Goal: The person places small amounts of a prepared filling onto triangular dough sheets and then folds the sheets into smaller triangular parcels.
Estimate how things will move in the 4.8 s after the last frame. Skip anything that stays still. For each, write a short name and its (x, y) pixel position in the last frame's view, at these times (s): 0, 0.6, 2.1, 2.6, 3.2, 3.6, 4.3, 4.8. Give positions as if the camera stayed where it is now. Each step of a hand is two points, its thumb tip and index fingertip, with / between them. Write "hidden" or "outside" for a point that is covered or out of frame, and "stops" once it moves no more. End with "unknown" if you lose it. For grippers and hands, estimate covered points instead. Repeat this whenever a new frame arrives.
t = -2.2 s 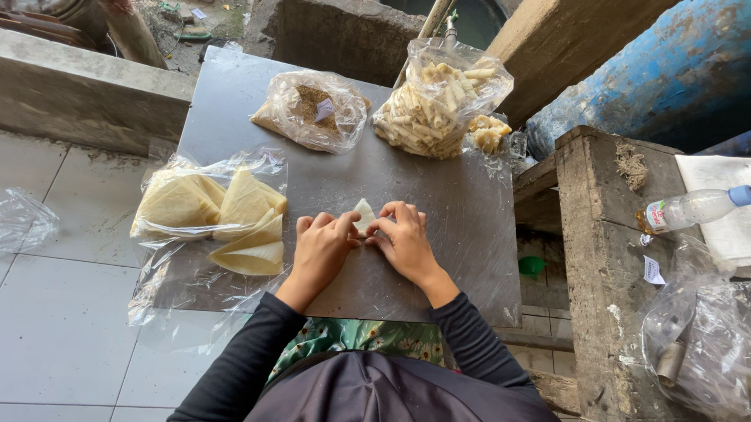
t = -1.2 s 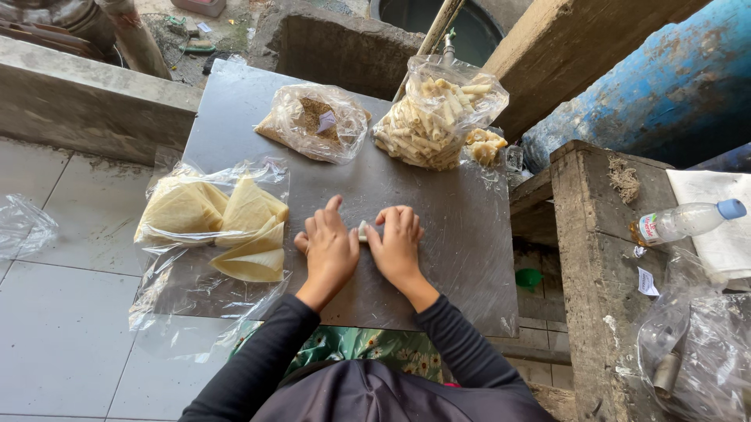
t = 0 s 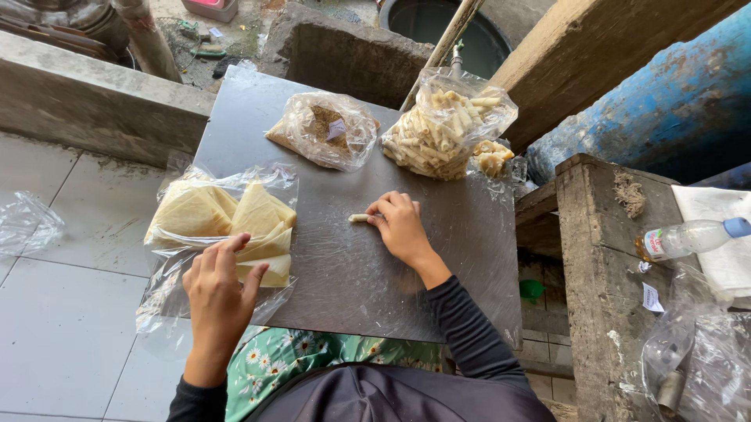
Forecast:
small rolled dough wrapper: (361, 218) (481, 109) hidden hidden hidden hidden hidden hidden
thin stack of triangular dough sheets: (269, 263) (255, 262) (440, 234) (421, 241) (414, 237) (409, 240) (401, 237) (383, 244)
left hand: (265, 265)/(245, 236) (261, 255)/(263, 226) (387, 255)/(383, 231) (385, 256)/(384, 236) stops
right hand: (369, 215)/(370, 211) (468, 106)/(475, 102) (499, 203)/(483, 185) (434, 239)/(412, 224) (441, 233)/(422, 213) (427, 238)/(410, 223) (410, 181)/(402, 163) (331, 128)/(323, 107)

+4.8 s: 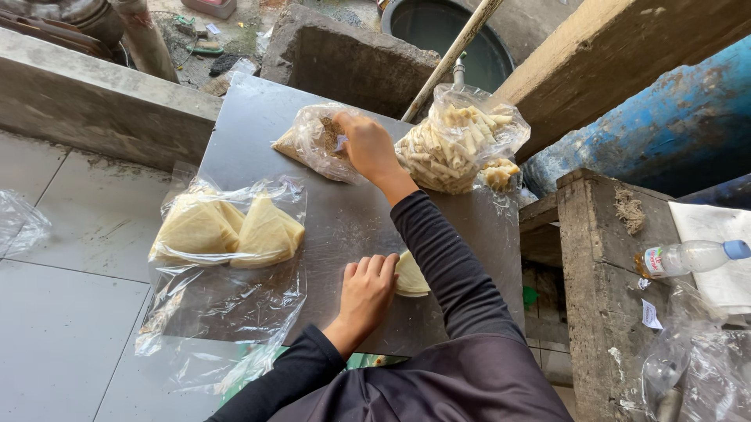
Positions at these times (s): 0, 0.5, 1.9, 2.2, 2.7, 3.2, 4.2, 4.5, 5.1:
thin stack of triangular dough sheets: (410, 277) (403, 279) (444, 276) (444, 278) (427, 295) (440, 285) (456, 280) (454, 299) (454, 299)
single triangular dough sheet: (410, 274) (406, 279) (414, 266) (417, 268) (410, 278) (419, 268) (422, 257) (423, 259) (418, 261)
pinch of brown filling: hidden (340, 133) (411, 277) (413, 278) (413, 278) (413, 278) hidden hidden hidden
left hand: (396, 274)/(395, 256) (396, 274)/(393, 254) (390, 274)/(393, 255) (394, 274)/(396, 254) (396, 273)/(406, 259) (405, 278)/(412, 263) (407, 284)/(417, 261) (401, 279)/(417, 259) (412, 269)/(412, 234)
right hand: (343, 139)/(336, 117) (340, 136)/(337, 124) (428, 281)/(421, 269) (442, 280)/(436, 268) (358, 127)/(359, 119) (418, 190)/(425, 171) (421, 279)/(424, 260) (420, 283)/(434, 252) (414, 268)/(428, 242)

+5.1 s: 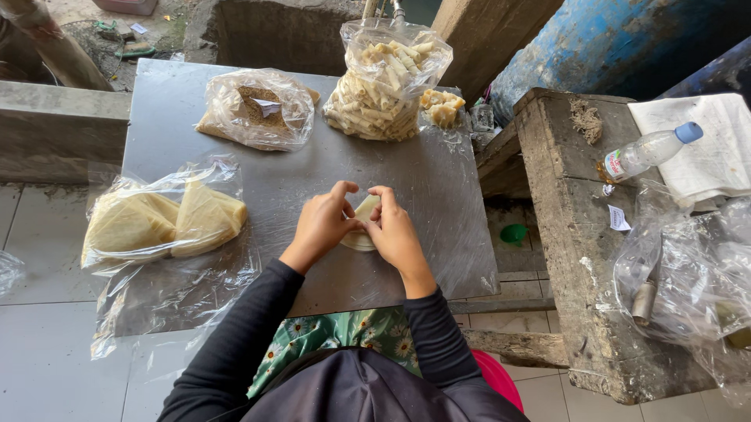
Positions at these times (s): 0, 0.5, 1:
left hand: (362, 223)/(354, 189) (357, 221)/(356, 203) (354, 222)/(359, 205)

